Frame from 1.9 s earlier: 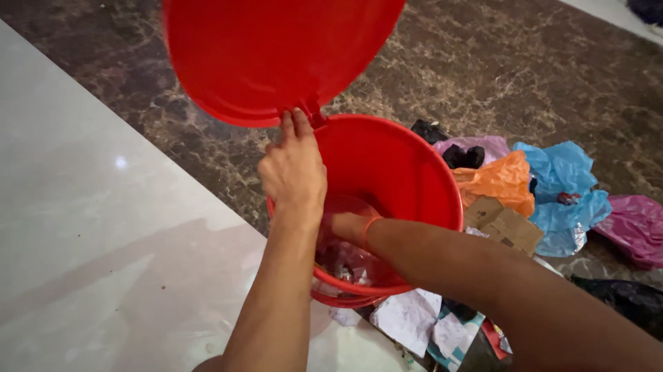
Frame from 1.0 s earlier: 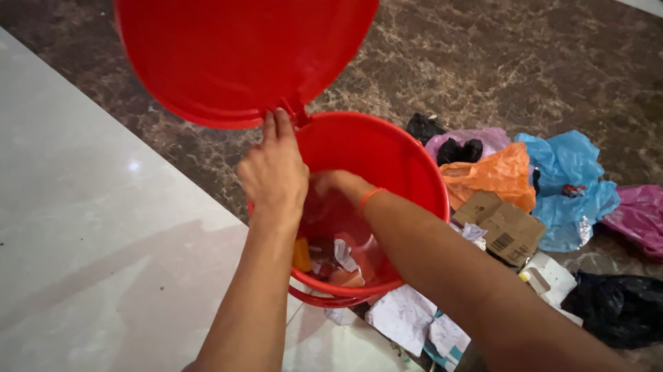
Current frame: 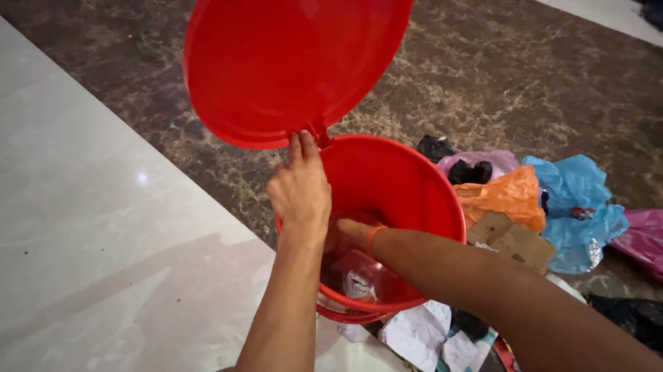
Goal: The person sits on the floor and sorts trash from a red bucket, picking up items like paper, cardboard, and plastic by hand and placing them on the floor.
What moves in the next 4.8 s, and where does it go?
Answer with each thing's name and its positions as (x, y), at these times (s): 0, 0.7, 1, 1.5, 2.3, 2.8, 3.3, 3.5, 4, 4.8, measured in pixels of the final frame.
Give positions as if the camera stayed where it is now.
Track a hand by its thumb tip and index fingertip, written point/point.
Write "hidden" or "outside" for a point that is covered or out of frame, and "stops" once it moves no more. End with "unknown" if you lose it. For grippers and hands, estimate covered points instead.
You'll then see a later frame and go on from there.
red bucket with hinged lid: (371, 224) (362, 222) (364, 224) (363, 225) (355, 219) (346, 216) (341, 217) (337, 217) (338, 220) (346, 220)
yellow plastic piece: hidden (353, 204) (368, 175) (415, 152) (547, 169) (480, 218) (466, 235) stops
crumpled white paper sheet: hidden hidden hidden (463, 274) (463, 274) (463, 274) (463, 274) (457, 267) (444, 269) (442, 267)
left hand: (313, 174)/(301, 134) (311, 172)/(303, 133) (316, 174)/(305, 135) (314, 178)/(304, 134) (312, 174)/(302, 130) (309, 175)/(297, 130) (317, 178)/(295, 131) (313, 190)/(292, 132) (322, 195)/(295, 135) (324, 193)/(296, 133)
right hand: (316, 242)/(314, 253) (346, 197)/(338, 197) (356, 164)/(351, 150) (389, 154)/(379, 152) (519, 173)/(505, 188) (453, 214)/(466, 207) (425, 256)/(447, 222) (415, 264)/(432, 223) (406, 276)/(423, 227) (419, 304)/(407, 264)

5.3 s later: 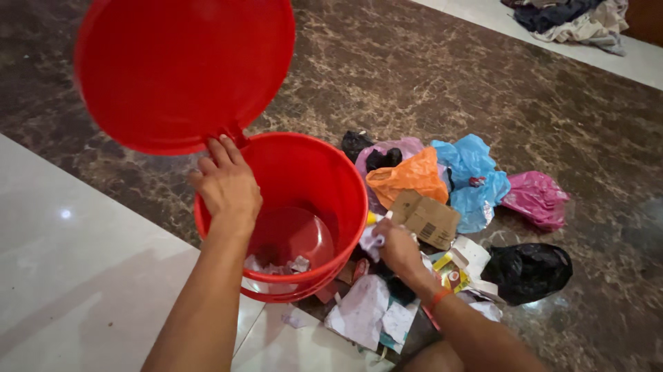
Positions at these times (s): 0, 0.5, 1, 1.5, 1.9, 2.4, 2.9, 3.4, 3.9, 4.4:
red bucket with hinged lid: (282, 212) (282, 212) (276, 212) (276, 213) (280, 212) (283, 214) (291, 211) (294, 206) stops
orange plastic bag: (409, 178) (409, 178) (391, 175) (378, 162) (371, 172) stops
crumpled white paper sheet: (373, 241) (387, 213) (374, 231) (377, 212) (364, 257) (364, 257) (364, 257) hidden hidden hidden
light pink plastic bag: (393, 152) (393, 152) (409, 154) stops
bunch of small paper scraps: (280, 266) (280, 266) (280, 266) (280, 266) (280, 266) (280, 266) (280, 266) (280, 266) (280, 266) (295, 264)
left hand: (248, 186)/(220, 135) (244, 184)/(220, 135) (242, 180)/(219, 134) (241, 180)/(218, 133) (242, 176)/(219, 134) (244, 173)/(221, 135) (246, 174)/(222, 134) (250, 178)/(222, 130) (246, 173)/(222, 127) (244, 170)/(221, 128)
right hand: (381, 249)/(375, 236) (390, 212)/(421, 172) (380, 221)/(383, 202) (367, 195)/(378, 166) (370, 152)/(367, 144) (286, 203)/(280, 184) (299, 217)/(295, 205) (279, 232)/(277, 230) (307, 248)/(303, 249) (309, 265)/(300, 267)

